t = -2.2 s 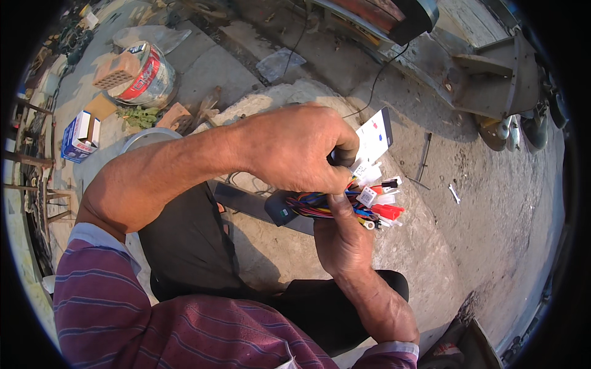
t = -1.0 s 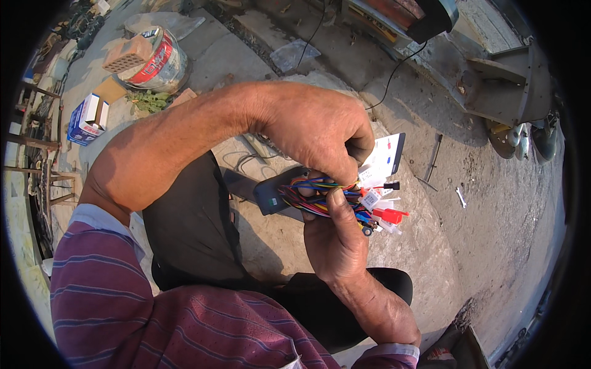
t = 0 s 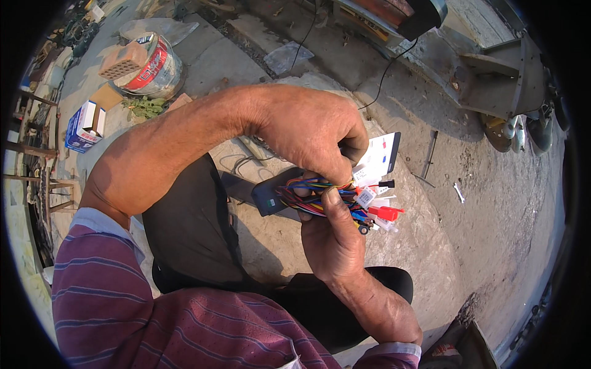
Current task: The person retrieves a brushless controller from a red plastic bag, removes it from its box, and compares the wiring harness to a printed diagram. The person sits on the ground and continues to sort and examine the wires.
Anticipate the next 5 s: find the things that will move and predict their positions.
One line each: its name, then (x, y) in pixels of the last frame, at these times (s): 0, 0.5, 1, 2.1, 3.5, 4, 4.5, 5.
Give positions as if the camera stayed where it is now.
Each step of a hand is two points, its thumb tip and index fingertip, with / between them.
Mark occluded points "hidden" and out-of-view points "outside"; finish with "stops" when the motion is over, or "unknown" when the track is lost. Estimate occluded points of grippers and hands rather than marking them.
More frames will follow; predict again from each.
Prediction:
brushless controller with multicolored wiring harness: (285, 195) (286, 194) (289, 193) (330, 180) (367, 174) (363, 170) (354, 217) (374, 221)
printed wiring diagram card: (378, 158) (377, 156) (378, 156) (376, 105) (393, 83) (398, 77) (409, 79) (386, 128)
left hand: (334, 178)/(329, 167) (334, 177)/(329, 166) (336, 176)/(331, 166) (334, 141)/(332, 130) (359, 112)/(354, 116) (357, 119)/(354, 116) (366, 100)/(363, 103) (380, 101)/(324, 120)
right hand: (331, 194)/(325, 168) (336, 193)/(324, 168) (328, 191)/(321, 165) (343, 147)/(330, 139) (416, 147)/(390, 139) (346, 180)/(374, 150) (353, 198)/(357, 158) (412, 174)/(393, 150)

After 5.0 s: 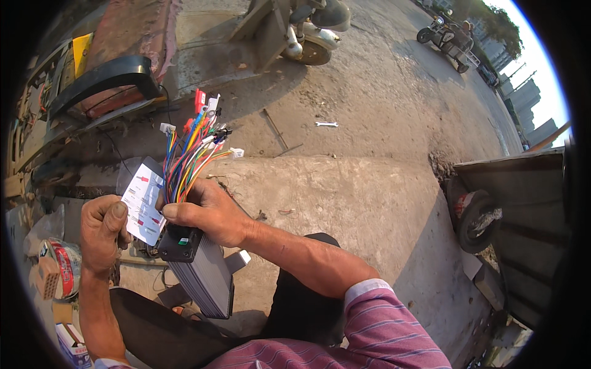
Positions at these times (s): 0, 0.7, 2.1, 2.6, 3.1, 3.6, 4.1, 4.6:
printed wiring diagram card: (145, 201) (182, 190) (177, 186) (177, 186) (175, 188) (175, 185) (181, 179) (183, 179)
left hand: (119, 202)/(121, 233) (173, 218)/(157, 208) (147, 195)/(147, 191) (138, 192)/(137, 177) (141, 186)/(140, 180) (125, 179)/(134, 169) (128, 181)/(129, 175) (130, 181)/(132, 178)
right hand: (167, 212)/(162, 205) (164, 229)/(170, 211) (162, 224)/(175, 210) (161, 225)/(174, 210) (161, 227)/(170, 212) (160, 225)/(172, 215) (160, 218)/(173, 210) (161, 214)/(173, 208)

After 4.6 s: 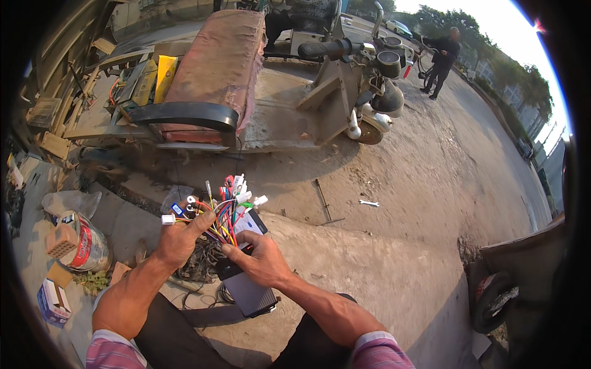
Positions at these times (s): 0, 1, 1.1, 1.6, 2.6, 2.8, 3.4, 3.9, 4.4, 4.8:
left hand: (210, 213)/(210, 211) (218, 224)/(213, 223) (219, 224)/(213, 223) (220, 223)/(221, 223) (207, 205)/(216, 210) (224, 220)/(224, 219) (224, 220)/(230, 217) (219, 221)/(224, 218) (220, 220)/(225, 216) (228, 227)/(227, 224)

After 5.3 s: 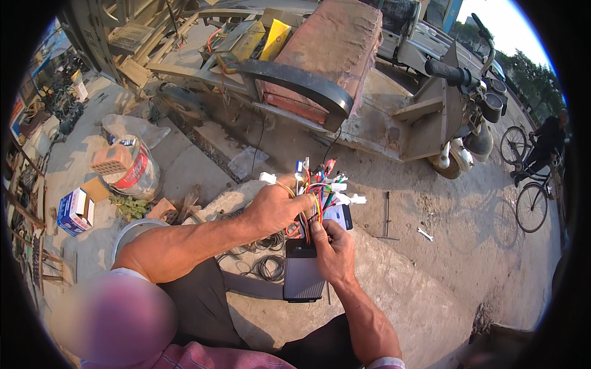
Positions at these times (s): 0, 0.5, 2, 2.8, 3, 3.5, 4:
brushless controller with multicolored wiring harness: (303, 261) (304, 260) (304, 252) (282, 212) (276, 210) (260, 222) (249, 234)
printed wiring diagram card: (336, 216) (338, 212) (333, 214) (345, 205) (325, 217) (298, 233) (273, 246)
left hand: (311, 200)/(311, 200) (313, 197)/(311, 205) (319, 216)/(320, 213) (302, 188)/(302, 176) (288, 177)/(281, 175) (274, 194)/(266, 196) (238, 198)/(241, 200)
right hand: (314, 224)/(312, 232) (315, 223)/(314, 233) (305, 228)/(311, 224) (333, 218)/(330, 210) (319, 232)/(316, 226) (287, 270)/(280, 258) (307, 264)/(308, 253)

